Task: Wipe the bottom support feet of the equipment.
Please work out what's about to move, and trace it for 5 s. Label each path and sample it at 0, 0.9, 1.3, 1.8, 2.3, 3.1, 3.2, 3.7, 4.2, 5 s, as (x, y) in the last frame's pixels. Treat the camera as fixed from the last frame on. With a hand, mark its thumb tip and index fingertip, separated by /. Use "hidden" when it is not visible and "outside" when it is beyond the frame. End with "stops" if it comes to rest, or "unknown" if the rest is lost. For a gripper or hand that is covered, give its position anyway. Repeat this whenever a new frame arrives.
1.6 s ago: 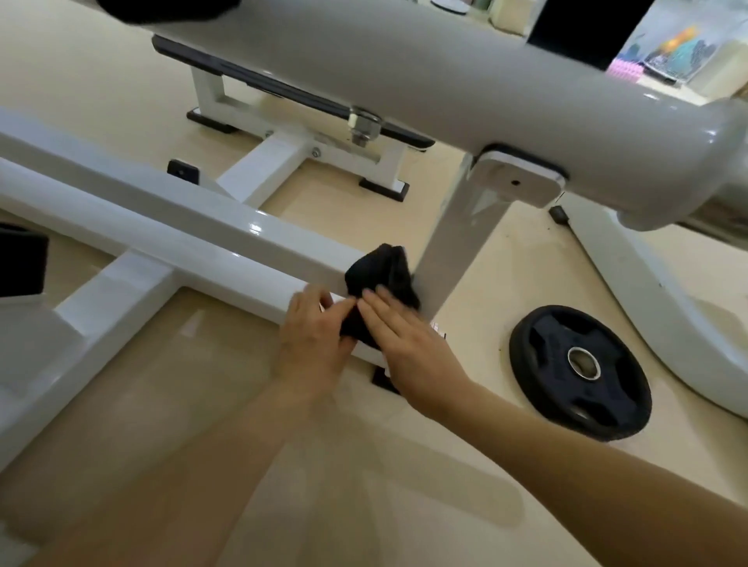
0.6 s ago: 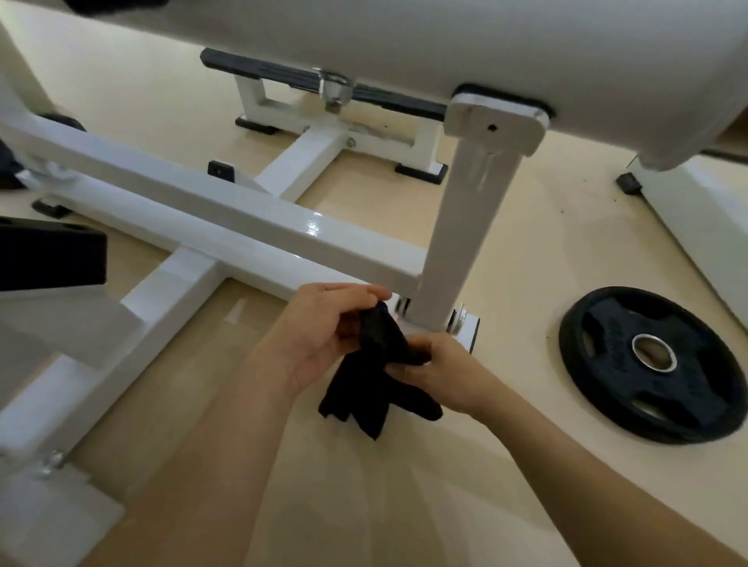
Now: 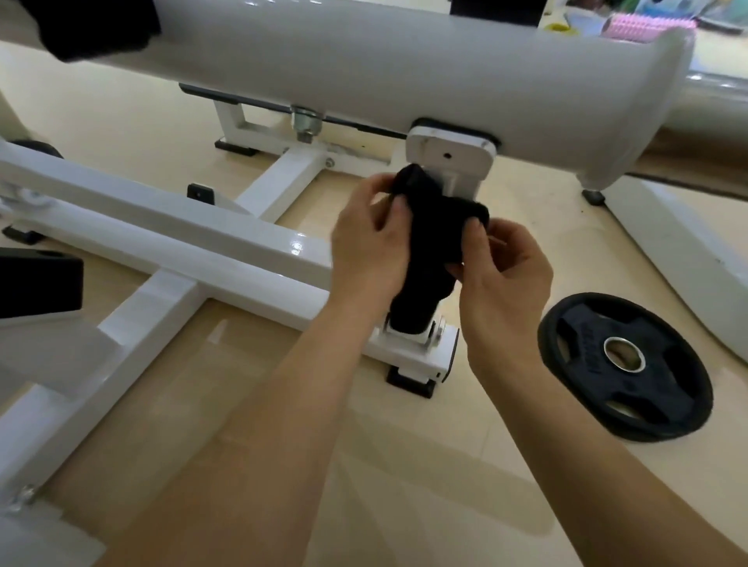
black towel: (430, 243) (413, 295) (453, 222) (427, 235) (422, 299) (416, 335) (434, 330) (442, 352) (420, 345) (459, 132)
left hand: (396, 195)/(402, 179) (407, 284)/(408, 247) (438, 211)/(431, 183) (390, 222)/(396, 182) (408, 306)/(406, 264) (403, 345)/(409, 351) (416, 350)/(424, 351) (393, 364)/(397, 352) (388, 308)/(396, 306) (477, 129)/(456, 56)
right hand: (465, 228)/(461, 232) (422, 306)/(421, 299) (469, 232)/(459, 235) (489, 200)/(472, 192) (415, 307)/(424, 280) (416, 335)/(445, 291) (436, 345)/(452, 302) (422, 363)/(427, 365) (421, 295)/(409, 296) (446, 204)/(492, 94)

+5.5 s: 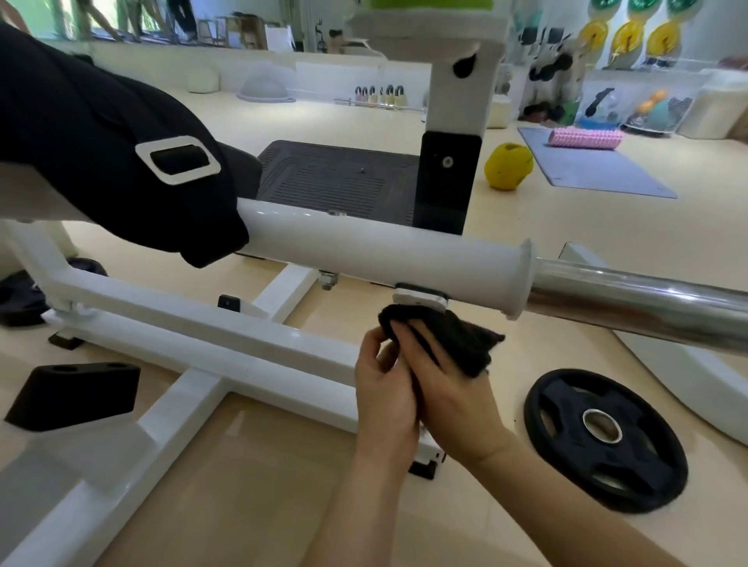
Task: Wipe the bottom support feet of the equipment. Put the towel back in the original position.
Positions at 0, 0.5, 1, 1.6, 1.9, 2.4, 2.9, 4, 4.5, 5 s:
black towel: (442, 333) (332, 238) (370, 242) (406, 249) (431, 253) (477, 288) (517, 275) (482, 264) outside outside
left hand: (418, 333)/(413, 316) (284, 259)/(282, 250) (332, 232)/(328, 209) (368, 268)/(363, 223) (400, 283)/(396, 229) (448, 236)/(441, 224) (519, 237)/(490, 213) (516, 298)/(498, 240) outside outside
right hand: (403, 353)/(388, 314) (301, 263)/(282, 203) (346, 244)/(362, 203) (396, 271)/(405, 218) (435, 274)/(437, 221) (439, 281)/(460, 276) (476, 267)/(480, 280) (474, 275)/(475, 268) unknown

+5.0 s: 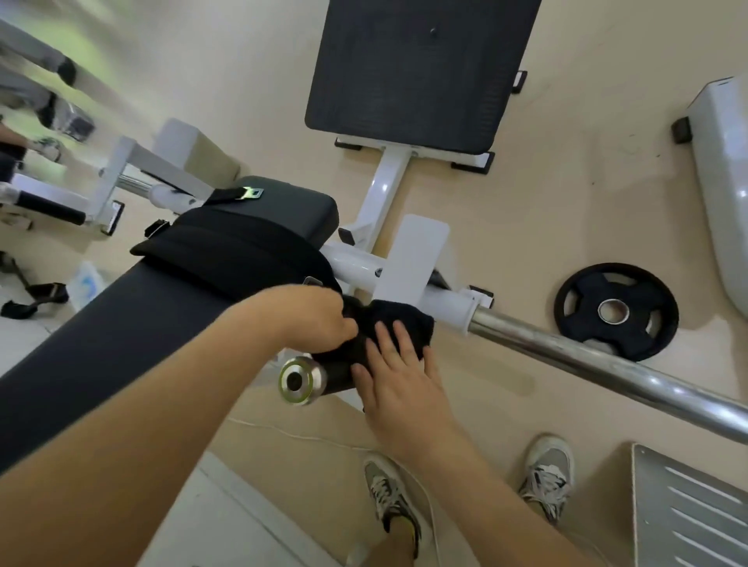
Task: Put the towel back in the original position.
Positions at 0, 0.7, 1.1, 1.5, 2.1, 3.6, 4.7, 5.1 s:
black towel: (383, 330) (426, 219) (438, 208) (412, 236) (432, 237) (389, 340) hidden hidden
left hand: (355, 321)/(330, 340) (413, 219)/(419, 220) (412, 210)/(424, 201) (401, 221)/(415, 203) (418, 240)/(429, 236) (377, 336)/(379, 325) unknown
right hand: (355, 360)/(361, 324) (399, 256)/(410, 214) (410, 237)/(422, 212) (418, 231)/(416, 214) (409, 214)/(416, 232) (393, 368)/(386, 352) unknown

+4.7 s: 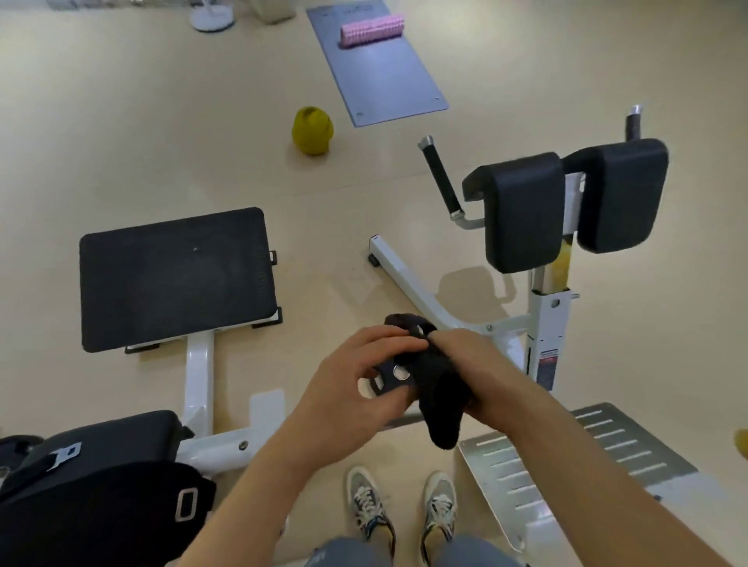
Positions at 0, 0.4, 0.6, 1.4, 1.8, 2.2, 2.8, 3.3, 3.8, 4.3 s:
black towel: (432, 376) (578, 422) (715, 445) outside outside outside outside outside outside outside
left hand: (407, 389)/(428, 345) (582, 372)/(614, 377) (689, 337)/(671, 366) outside outside outside outside outside outside outside
right hand: (413, 349)/(396, 360) (583, 328)/(546, 367) (716, 367)/(697, 388) outside outside outside outside outside outside outside

